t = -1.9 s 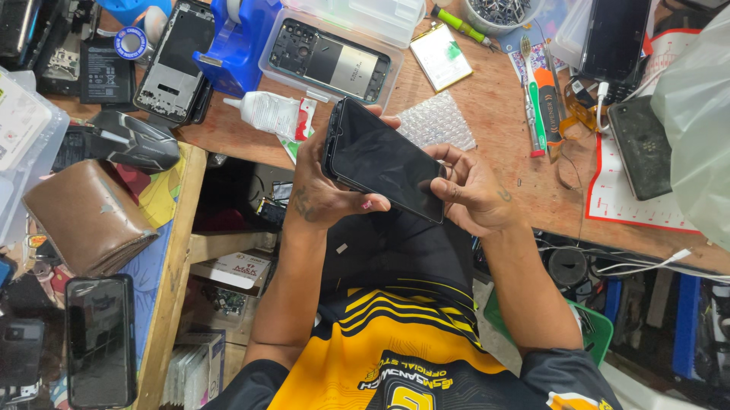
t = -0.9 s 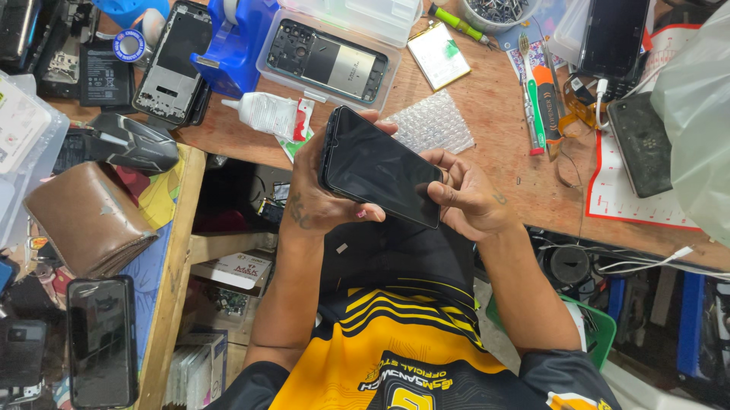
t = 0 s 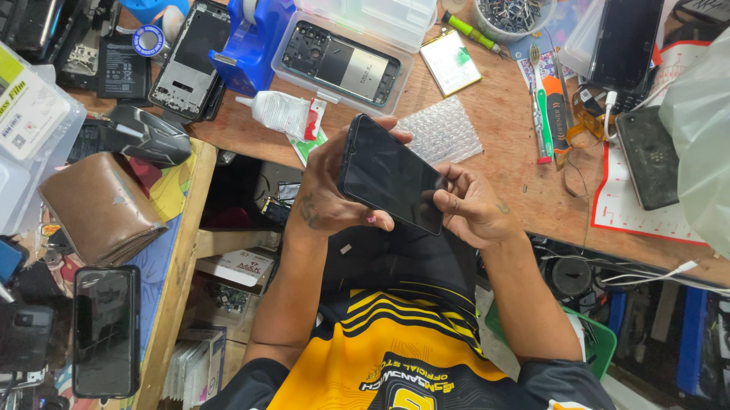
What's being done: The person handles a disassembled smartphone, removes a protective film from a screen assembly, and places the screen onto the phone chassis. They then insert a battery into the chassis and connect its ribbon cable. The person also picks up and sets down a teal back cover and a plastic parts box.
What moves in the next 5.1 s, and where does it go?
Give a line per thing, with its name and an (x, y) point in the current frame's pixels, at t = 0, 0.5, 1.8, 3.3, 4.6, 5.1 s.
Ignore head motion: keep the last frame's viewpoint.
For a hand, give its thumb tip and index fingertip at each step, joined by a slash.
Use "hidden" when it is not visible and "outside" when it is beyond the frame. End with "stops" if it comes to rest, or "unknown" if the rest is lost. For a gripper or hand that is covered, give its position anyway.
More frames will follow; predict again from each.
black smartphone chassis with screen assembly: (394, 174) (412, 147) (426, 152) (417, 152) (419, 161) (420, 164)
left hand: (391, 231)/(389, 121) (345, 165)/(355, 101) (365, 150)/(364, 141) (372, 151)/(375, 145) (340, 152)/(355, 128) (385, 130)/(396, 119)
right hand: (441, 195)/(426, 168) (458, 177)/(462, 155) (462, 173)/(473, 154) (452, 180)/(451, 161) (457, 187)/(467, 164) (457, 189)/(467, 169)

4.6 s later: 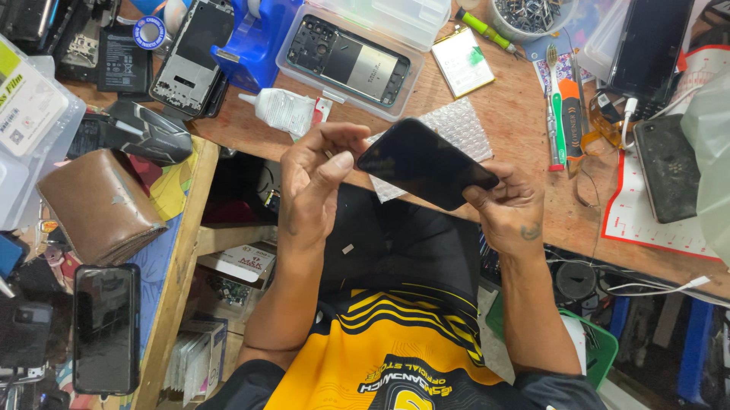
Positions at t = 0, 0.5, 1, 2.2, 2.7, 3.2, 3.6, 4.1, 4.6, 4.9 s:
black smartphone chassis with screen assembly: (427, 163) (428, 168) (429, 174) (428, 185) (428, 172) (447, 128) (448, 128) (470, 160) (466, 164) (465, 164)
left hand: (346, 156)/(363, 131) (394, 134)/(405, 123) (393, 137)/(402, 130) (419, 169)/(416, 157) (407, 149)/(392, 87) (438, 170)/(431, 154) (434, 167)/(430, 157) (464, 159)/(464, 141) (471, 152)/(467, 151) (471, 156)/(469, 145)
right hand: (465, 191)/(476, 169) (464, 194)/(476, 174) (463, 199)/(473, 176) (464, 204)/(473, 181) (464, 195)/(470, 172) (482, 170)/(480, 154) (481, 176)/(484, 155) (482, 181)/(498, 162) (475, 183)/(490, 163) (476, 180)/(490, 161)

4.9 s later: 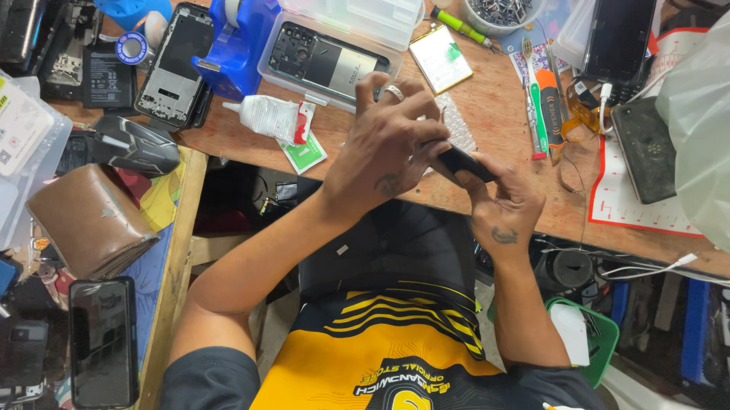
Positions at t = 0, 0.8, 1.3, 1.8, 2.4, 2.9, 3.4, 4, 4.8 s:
black smartphone chassis with screen assembly: (447, 158) (413, 130) (422, 147) (422, 146) (435, 160) (439, 167) (441, 168) stops
left hand: (452, 150)/(448, 140) (408, 130)/(408, 110) (417, 151)/(418, 112) (421, 152)/(418, 111) (435, 179)/(435, 138) (424, 194)/(439, 142) (430, 197)/(439, 151) (432, 198)/(442, 150) (433, 180)/(441, 158)
right hand: (461, 173)/(472, 154) (416, 197)/(429, 180) (444, 167)/(455, 132) (445, 197)/(449, 185) (450, 170)/(448, 162) (443, 162)/(442, 155) (443, 163)/(446, 160) (448, 160)/(454, 163) (438, 169)/(491, 110)

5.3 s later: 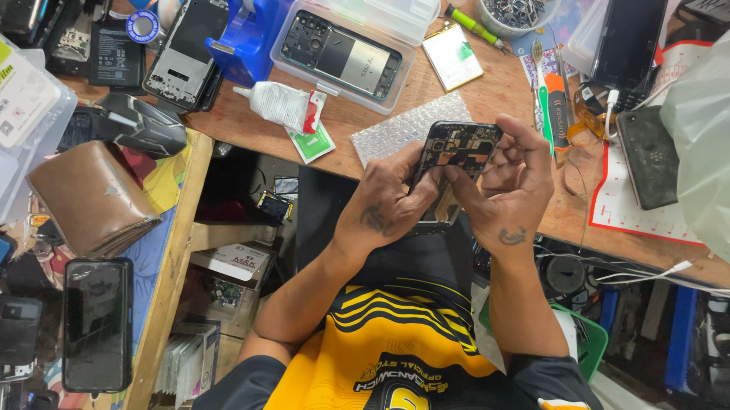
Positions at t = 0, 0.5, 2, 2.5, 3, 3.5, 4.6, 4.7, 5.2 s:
black smartphone chassis with screen assembly: (451, 171) (449, 171) (439, 168) (442, 176) (441, 175) (426, 163) (423, 174) stops
left hand: (437, 172)/(445, 157) (435, 171)/(440, 157) (431, 175)/(436, 140) (425, 189)/(439, 151) (429, 190)/(440, 155) (419, 167)/(422, 140) (420, 171)/(421, 156) (420, 172)/(421, 159) (422, 171)/(421, 164)
right hand: (449, 169)/(502, 120) (445, 170)/(498, 121) (431, 204)/(487, 108) (426, 183)/(460, 114) (430, 176)/(439, 141) (437, 170)/(457, 125) (445, 173)/(453, 161) stops

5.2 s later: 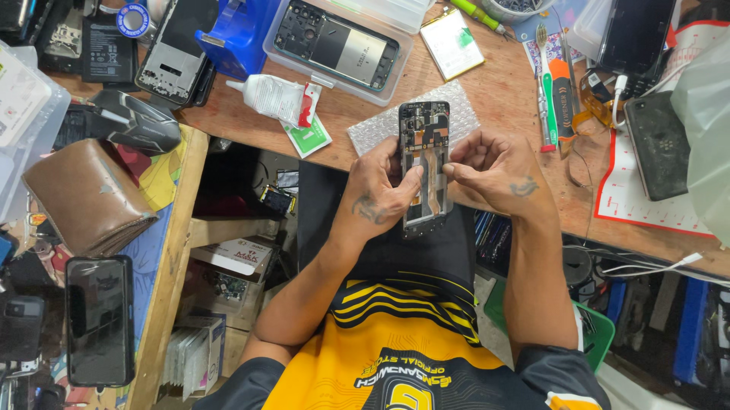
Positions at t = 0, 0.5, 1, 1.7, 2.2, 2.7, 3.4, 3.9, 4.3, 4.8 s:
black smartphone chassis with screen assembly: (425, 167) (422, 164) (417, 159) (423, 163) (404, 150) (408, 152) (406, 150) (411, 151) (427, 168) (402, 146)
left hand: (422, 165)/(421, 158) (416, 162)/(420, 147) (413, 159)/(414, 146) (418, 165)/(425, 153) (400, 145)/(403, 128) (403, 144)/(406, 133) (402, 142)/(409, 138) (408, 144)/(416, 137) (425, 162)/(428, 157) (399, 142)/(400, 130)
right hand: (449, 169)/(453, 158) (449, 168)/(453, 156) (444, 174)/(451, 151) (444, 183)/(456, 148) (441, 188)/(455, 148) (435, 195)/(430, 168) (440, 208)/(424, 188) (441, 209)/(424, 196) (441, 179)/(444, 169) (444, 194)/(431, 176)

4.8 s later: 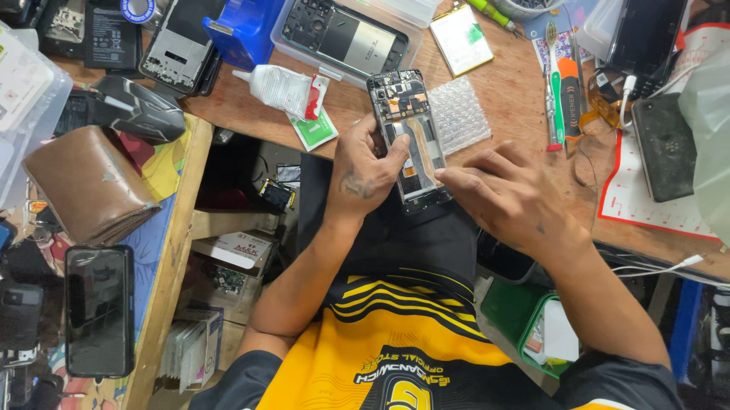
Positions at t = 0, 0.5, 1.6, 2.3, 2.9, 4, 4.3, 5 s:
black smartphone chassis with screen assembly: (411, 141) (411, 146) (408, 125) (414, 131) (405, 118) (404, 126) (419, 140) (420, 135)
left hand: (407, 136)/(409, 125) (411, 139)/(413, 128) (409, 136)/(406, 125) (414, 140)/(413, 125) (398, 123)/(402, 116) (394, 130)/(402, 117) (406, 145)/(418, 126) (402, 156)/(415, 121)
right hand: (452, 191)/(440, 171) (448, 191)/(428, 170) (438, 149)/(461, 130) (423, 170)/(428, 166) (420, 184)/(455, 141) (414, 169)/(436, 132) (410, 143)/(463, 68) (405, 144)/(466, 58)

